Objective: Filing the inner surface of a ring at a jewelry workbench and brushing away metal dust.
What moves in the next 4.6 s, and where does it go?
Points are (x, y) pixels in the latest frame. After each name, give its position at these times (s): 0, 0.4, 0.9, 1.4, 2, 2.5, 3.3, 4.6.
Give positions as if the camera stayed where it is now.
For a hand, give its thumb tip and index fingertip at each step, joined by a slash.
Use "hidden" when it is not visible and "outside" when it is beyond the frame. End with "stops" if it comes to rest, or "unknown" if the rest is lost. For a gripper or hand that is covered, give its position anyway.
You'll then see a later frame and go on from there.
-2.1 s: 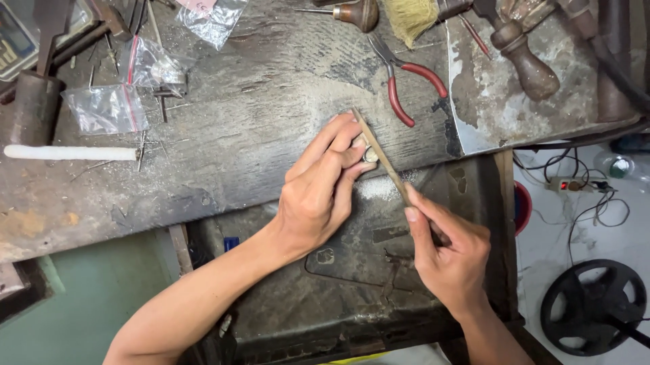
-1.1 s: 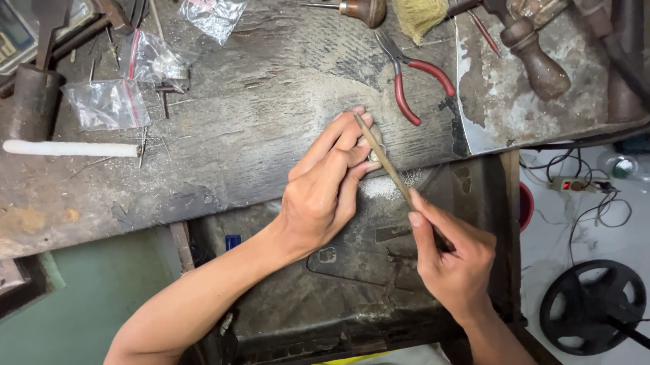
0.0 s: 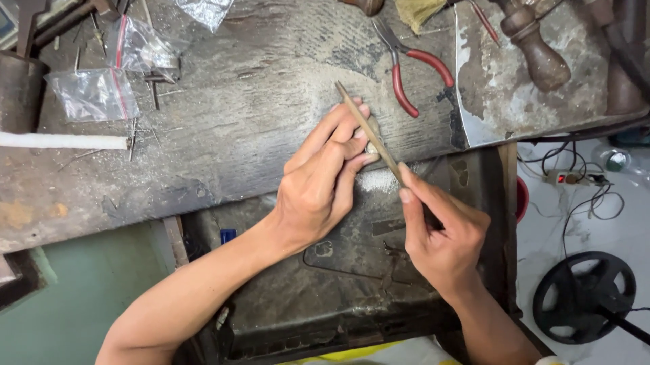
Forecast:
metal hand file: (379, 145) (375, 139) (356, 109) (361, 76) (382, 66) (376, 66) (376, 66) (371, 76)
left hand: (363, 150)/(358, 152) (361, 150)/(357, 148) (361, 152)/(357, 145) (356, 147)/(364, 130) (351, 141)/(364, 126) (356, 144)/(365, 121) (356, 143)/(364, 132) (380, 159)/(364, 130)
right hand: (405, 191)/(407, 171) (403, 186)/(404, 165) (394, 161)/(392, 138) (380, 145)/(378, 127) (374, 144)/(388, 138) (370, 145)/(387, 136) (373, 146)/(390, 131) (388, 140)/(395, 146)

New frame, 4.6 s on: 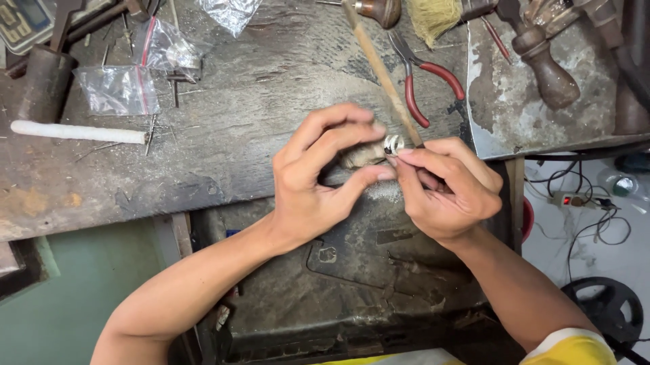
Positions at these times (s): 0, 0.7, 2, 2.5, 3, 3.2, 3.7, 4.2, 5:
metal hand file: (386, 81) (402, 96) (408, 161) (406, 162) (408, 158) (409, 158) (409, 160) (397, 146) (386, 127)
silver ring: (393, 145) (382, 143) (385, 144) (383, 128) (388, 136) stops
left hand: (392, 161)/(378, 132) (382, 153)/(375, 142) (379, 151)/(380, 131) (376, 135)/(394, 113) (390, 146)/(411, 135) (387, 143)/(402, 122) (387, 146)/(400, 132) (386, 146)/(400, 131) (386, 143)/(404, 126)
right hand: (400, 144)/(406, 150) (421, 168)/(430, 145) (426, 212)/(428, 193) (426, 207)/(429, 191) (436, 202)/(436, 188) (436, 200)/(436, 186) (437, 196)/(437, 184) (432, 187)/(432, 171) (424, 178)/(423, 160)

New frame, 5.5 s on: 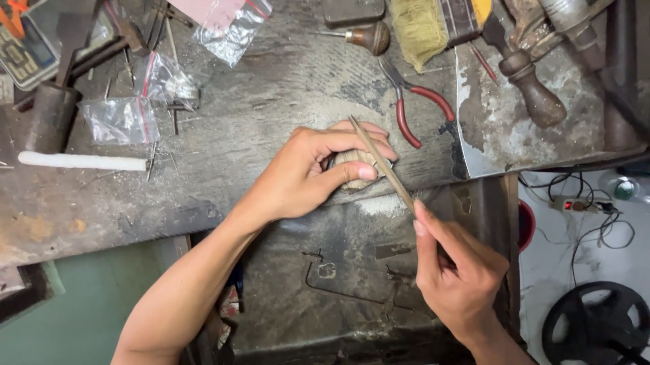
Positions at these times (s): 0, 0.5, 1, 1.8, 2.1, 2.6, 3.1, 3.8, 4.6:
metal hand file: (392, 177) (381, 157) (386, 169) (385, 162) (381, 158) (386, 162) (377, 143) (383, 165) (382, 159)
right hand: (417, 219)/(418, 201) (412, 208)/(412, 191) (411, 215)/(413, 196) (411, 212)/(412, 194) (409, 212)/(412, 193) (409, 214)/(415, 195) (406, 202)/(409, 182) (408, 215)/(411, 198) (408, 209)/(412, 192)

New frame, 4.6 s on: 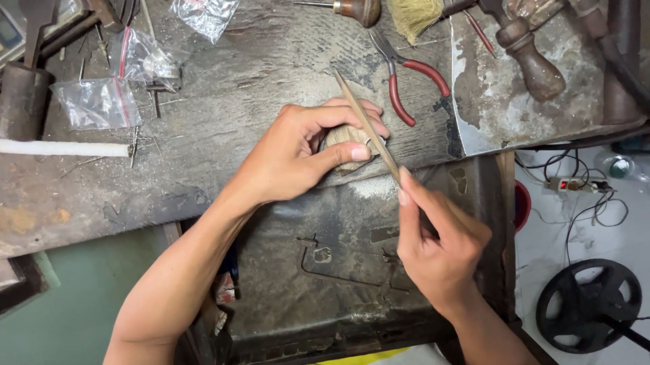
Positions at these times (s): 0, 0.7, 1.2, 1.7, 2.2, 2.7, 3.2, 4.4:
metal hand file: (374, 137) (381, 149) (369, 123) (372, 122) (384, 143) (372, 124) (369, 122) (401, 108)
right hand: (402, 188)/(406, 170) (404, 197)/(408, 180) (400, 180)/(404, 161) (402, 183)/(408, 162) (405, 195)/(411, 175) (399, 180)/(402, 160) (398, 182)/(404, 161) (422, 171)/(428, 156)

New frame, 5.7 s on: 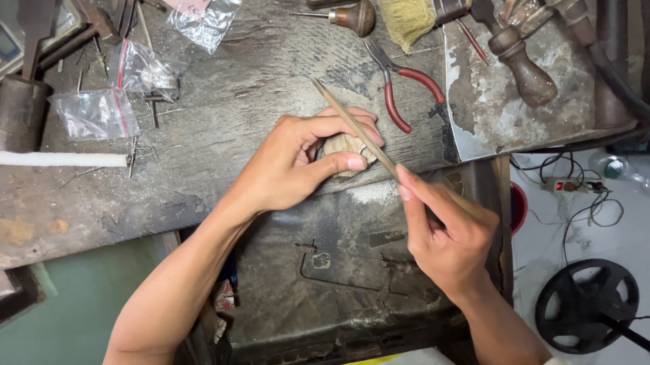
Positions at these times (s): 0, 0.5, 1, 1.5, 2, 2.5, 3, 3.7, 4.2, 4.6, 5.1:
metal hand file: (364, 137) (369, 143) (366, 140) (352, 122) (362, 134) (369, 141) (354, 122) (355, 124) (363, 134) (364, 135) (352, 119)
right hand: (405, 185)/(404, 171) (405, 188)/(406, 172) (403, 185)/(404, 167) (399, 175)/(395, 159) (403, 181)/(401, 164) (406, 183)/(405, 167) (401, 176)/(397, 159) (401, 175)/(398, 159) (404, 177)/(401, 161) (404, 179)/(402, 163) (398, 169)/(395, 154)

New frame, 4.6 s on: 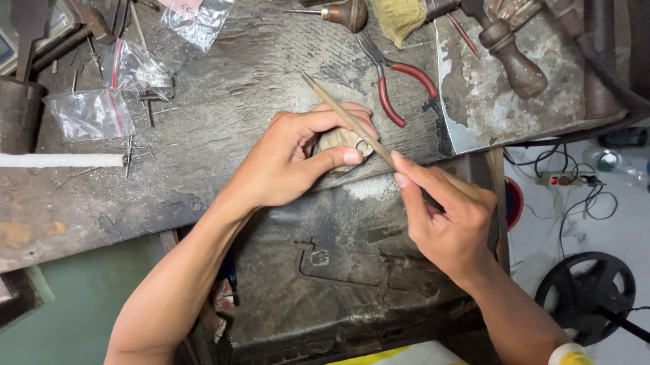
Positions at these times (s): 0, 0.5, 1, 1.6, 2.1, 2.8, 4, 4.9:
metal hand file: (359, 129) (347, 113) (360, 120) (363, 135) (365, 138) (354, 125) (347, 111) (376, 167)
left hand: (362, 156)/(376, 135) (363, 155)/(377, 132) (363, 156)/(376, 132) (362, 155)/(375, 134) (362, 156)/(374, 134) (363, 156)/(375, 133) (364, 157)/(377, 132) (372, 162)/(354, 139)
right hand: (400, 172)/(397, 155) (394, 162)/(390, 146) (401, 162)/(399, 144) (408, 178)/(404, 162) (403, 180)/(400, 162) (397, 172)/(393, 156) (389, 156)/(389, 137) (393, 216)/(398, 196)

